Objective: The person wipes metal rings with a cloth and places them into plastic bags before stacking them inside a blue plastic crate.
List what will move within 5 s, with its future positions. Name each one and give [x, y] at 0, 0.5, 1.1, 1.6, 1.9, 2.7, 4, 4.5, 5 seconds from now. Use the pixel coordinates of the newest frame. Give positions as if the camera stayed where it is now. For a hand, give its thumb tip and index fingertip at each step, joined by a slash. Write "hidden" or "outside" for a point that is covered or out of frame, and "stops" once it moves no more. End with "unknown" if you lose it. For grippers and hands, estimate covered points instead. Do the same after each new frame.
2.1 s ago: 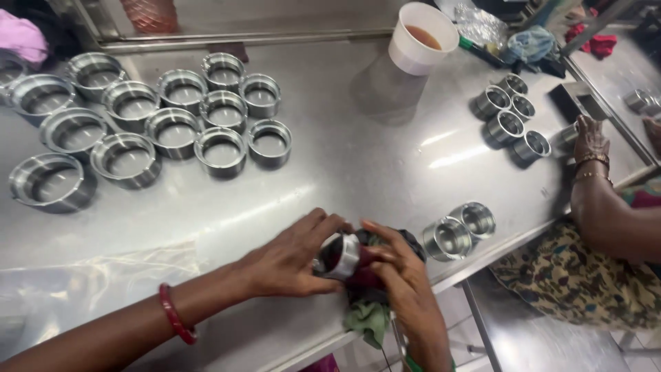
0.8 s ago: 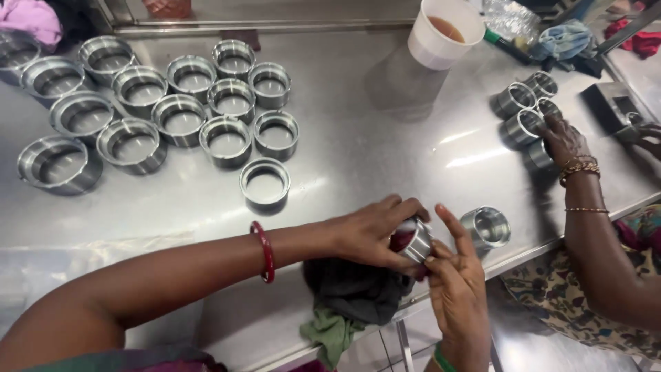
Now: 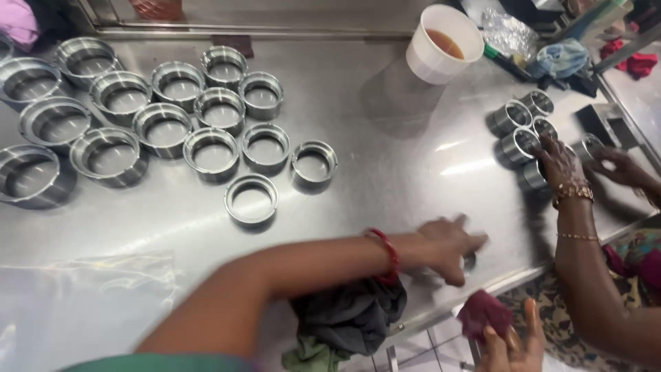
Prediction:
maroon cloth: [484, 314] [380, 253] [316, 71] stops
dark grey and green cloth bundle: [346, 320] [346, 320] [346, 320] [341, 290] [408, 240] [432, 244] [246, 327] [239, 315] [239, 315]
metal ring: [251, 200] [251, 200] [251, 200] [251, 200] [251, 200] [251, 200] [251, 200] [188, 181] [245, 273]
metal ring: [465, 258] [376, 266] [249, 266] [306, 197] [295, 196] [222, 172] stops
clear plastic bag: hidden hidden hidden hidden hidden hidden hidden [122, 302] [112, 318]
left hand: [453, 284]/[472, 252] [382, 303]/[390, 227] [259, 283]/[278, 248] [317, 220]/[324, 180] [305, 211]/[303, 165] [155, 222]/[149, 190] [270, 368]/[268, 257] [134, 332]/[136, 327] [144, 338]/[131, 340]
right hand: [488, 330]/[531, 308] [414, 281]/[423, 220] [359, 170]/[372, 125] [331, 302]/[336, 257] [398, 230]/[419, 198] [430, 213]/[459, 218] [317, 296]/[329, 242] [171, 218]/[179, 149] [221, 305]/[247, 239]

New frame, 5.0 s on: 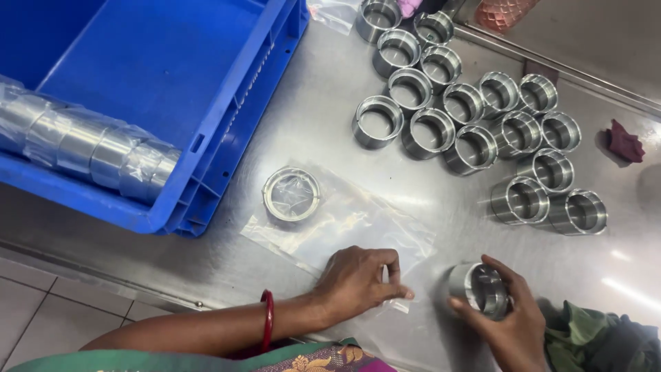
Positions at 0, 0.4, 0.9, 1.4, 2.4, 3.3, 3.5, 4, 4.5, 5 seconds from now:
metal ring: [479, 289] [422, 268] [411, 269] [433, 222] [327, 129] [287, 108] stops
metal ring: [378, 121] [378, 121] [378, 121] [378, 121] [378, 121] [505, 261] [531, 283] [425, 242] [438, 232] [451, 222]
clear plastic bag: [387, 263] [401, 263] [432, 236] [456, 230] [336, 132] hidden hidden hidden hidden hidden
clear plastic bag: hidden hidden hidden hidden hidden [382, 240] [389, 239] [403, 238] [482, 246] [450, 231]
left hand: [410, 295]/[389, 288] [401, 238]/[389, 239] [454, 182]/[430, 198] [408, 222]/[402, 201] [407, 284]/[416, 262] [412, 238]/[407, 243] [412, 234]/[404, 243] [405, 222]/[392, 224] [499, 237]/[488, 235] [437, 232]/[428, 204]
right hand: [453, 304]/[488, 261] [431, 250]/[439, 238] [406, 275]/[459, 199] [443, 242]/[445, 235] [320, 112]/[332, 103] [471, 281]/[492, 232] [505, 288]/[542, 253] [435, 230]/[440, 218] [436, 241]/[453, 224] [452, 245]/[451, 222]

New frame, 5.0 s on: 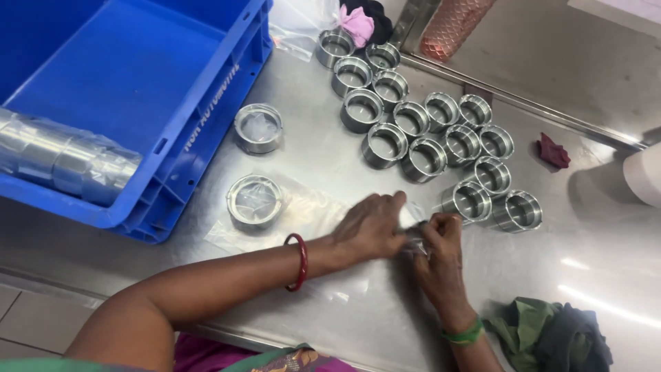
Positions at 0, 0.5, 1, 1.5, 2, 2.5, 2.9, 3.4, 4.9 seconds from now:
metal ring: [412, 225] [393, 185] [305, 143] stops
metal ring: [362, 110] [362, 110] [363, 102] [378, 169] [378, 236] [372, 216] [368, 201] [394, 177] [317, 107]
clear plastic bag: [413, 236] [400, 186] hidden hidden hidden hidden hidden hidden hidden
clear plastic bag: hidden hidden [350, 232] [349, 230] [349, 244] [397, 219] [372, 222] [399, 179] hidden
left hand: [402, 237]/[392, 212] [371, 304]/[378, 251] [358, 257]/[357, 259] [358, 229]/[350, 230] [358, 236]/[353, 243] [405, 188]/[393, 198] [353, 217]/[354, 187] [381, 274]/[376, 227] [377, 219]/[364, 219]
right hand: [417, 250]/[414, 228] [405, 178]/[409, 172] [341, 103]/[368, 72] [356, 186]/[374, 148] [384, 245]/[395, 202] [352, 234]/[383, 204] [378, 224]/[365, 223] [406, 170]/[403, 170] [357, 268]/[378, 226]

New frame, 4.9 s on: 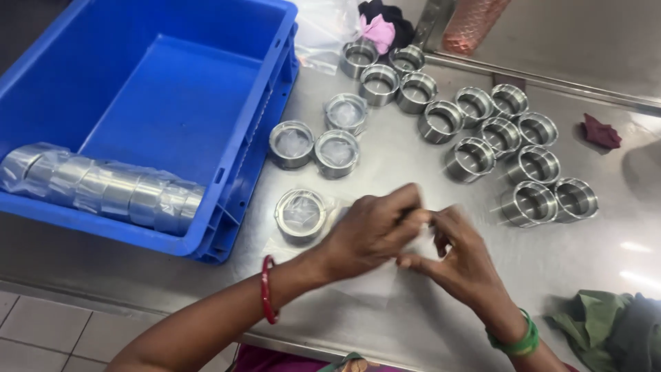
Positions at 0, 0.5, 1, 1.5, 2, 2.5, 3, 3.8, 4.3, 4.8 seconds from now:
metal ring in plastic bag: [301, 214] [301, 214] [301, 214] [301, 214] [301, 214] [301, 214] [301, 214] [301, 214] [311, 193] [336, 110]
metal ring: [337, 152] [337, 152] [337, 152] [337, 152] [337, 152] [337, 152] [337, 152] [337, 152] [337, 152] [348, 163]
metal ring: hidden [409, 229] [442, 237] [383, 150] [383, 150] [383, 150] [383, 150] [383, 150] [383, 150] [397, 181]
metal ring: [472, 158] [472, 158] [472, 158] [452, 147] [454, 227] [391, 243] [366, 243] [413, 206] [437, 185] [383, 138]
clear plastic bag: [408, 243] [424, 250] [444, 236] hidden hidden hidden hidden hidden hidden hidden
clear plastic bag: hidden hidden [339, 238] [338, 229] [366, 229] [376, 242] [376, 232] [420, 220] [435, 182] hidden
left hand: [420, 213]/[406, 215] [398, 248]/[387, 226] [410, 287]/[397, 234] [387, 252]/[386, 253] [391, 259]/[383, 257] [379, 212]/[366, 208] [386, 204]/[373, 209] [407, 221]/[397, 200] [331, 232]/[315, 170] [360, 150]/[343, 89]
right hand: [400, 264]/[416, 220] [415, 252]/[413, 244] [451, 226]/[445, 219] [434, 135]/[456, 123] [439, 238]/[463, 189] [389, 232]/[399, 211] [389, 231]/[391, 209] [424, 235]/[419, 221] [437, 172]/[447, 158] [374, 165]/[376, 124]

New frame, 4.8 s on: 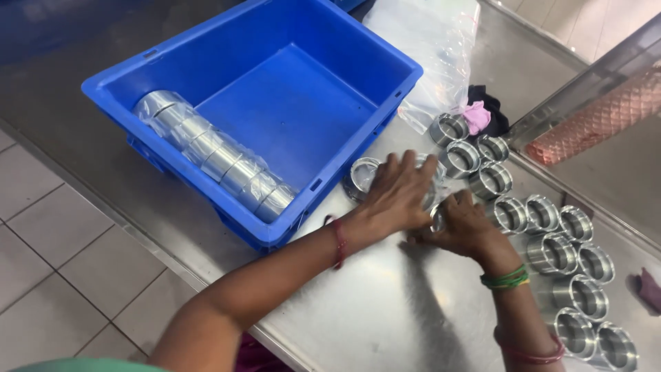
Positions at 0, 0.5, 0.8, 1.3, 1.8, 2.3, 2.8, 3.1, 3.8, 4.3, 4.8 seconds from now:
metal ring: [362, 177] [362, 177] [362, 177] [362, 177] [362, 177] [362, 177] [362, 177] [369, 167] [445, 250] [426, 200] [415, 221]
metal ring in plastic bag: [421, 181] [404, 233] [376, 269] [338, 197] [290, 107] [265, 138] stops
metal ring: [410, 228] [414, 244] [390, 274] [383, 315] [302, 114] [282, 146] [282, 153] stops
metal ring: [432, 163] [432, 163] [432, 163] [432, 163] [432, 163] [432, 163] [424, 188] [455, 230] [461, 260] [444, 197] [486, 281]
metal ring: [449, 267] [452, 302] [455, 327] [399, 313] [318, 119] [291, 151] [297, 170] stops
metal ring: [442, 217] [463, 297] [484, 331] [420, 320] [336, 126] [305, 163] [313, 179] stops
left hand: [422, 222]/[429, 162] [391, 254]/[417, 233] [383, 293]/[398, 253] [376, 335]/[392, 281] [286, 136]/[333, 66] [280, 171]/[316, 148] [369, 157]/[382, 136] [393, 192]/[401, 185] [428, 279]/[468, 226] [403, 218]/[437, 162] [377, 281]/[381, 275]
right hand: [422, 237]/[439, 201] [442, 317]/[458, 277] [450, 348]/[462, 307] [396, 348]/[418, 280] [313, 163]/[347, 90] [294, 131]/[311, 132] [399, 206]/[416, 180] [432, 245]/[453, 218] [423, 272]/[475, 228] [438, 220]/[454, 153] [477, 299]/[494, 252]

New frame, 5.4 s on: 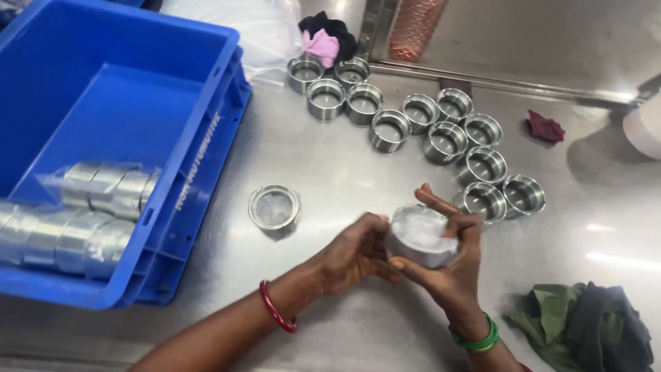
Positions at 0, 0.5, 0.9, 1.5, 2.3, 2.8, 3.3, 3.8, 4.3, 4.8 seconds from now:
metal ring: [421, 237] [387, 222] [407, 225] [381, 233] [399, 243] [431, 231] [405, 215] [403, 259] [400, 231] [437, 221]
clear plastic bag: [421, 229] [422, 201] [434, 217] [391, 233] [400, 241] [433, 235] [430, 217] [420, 242] [450, 194] [440, 222]
left hand: [394, 231]/[406, 233] [374, 214]/[381, 215] [410, 255]/[395, 235] [364, 195]/[376, 210] [406, 273]/[404, 201] [400, 277]/[395, 259] [349, 196]/[360, 190] [339, 193]/[363, 183] [386, 218]/[400, 222] [369, 205]/[387, 214]
right hand: [393, 258]/[442, 226] [470, 204]/[483, 203] [426, 222]/[410, 214] [432, 222]/[378, 223] [415, 237]/[381, 228] [482, 214]/[436, 195] [475, 213]/[446, 200] [444, 231]/[458, 211] [454, 171]/[447, 180] [430, 228]/[421, 225]

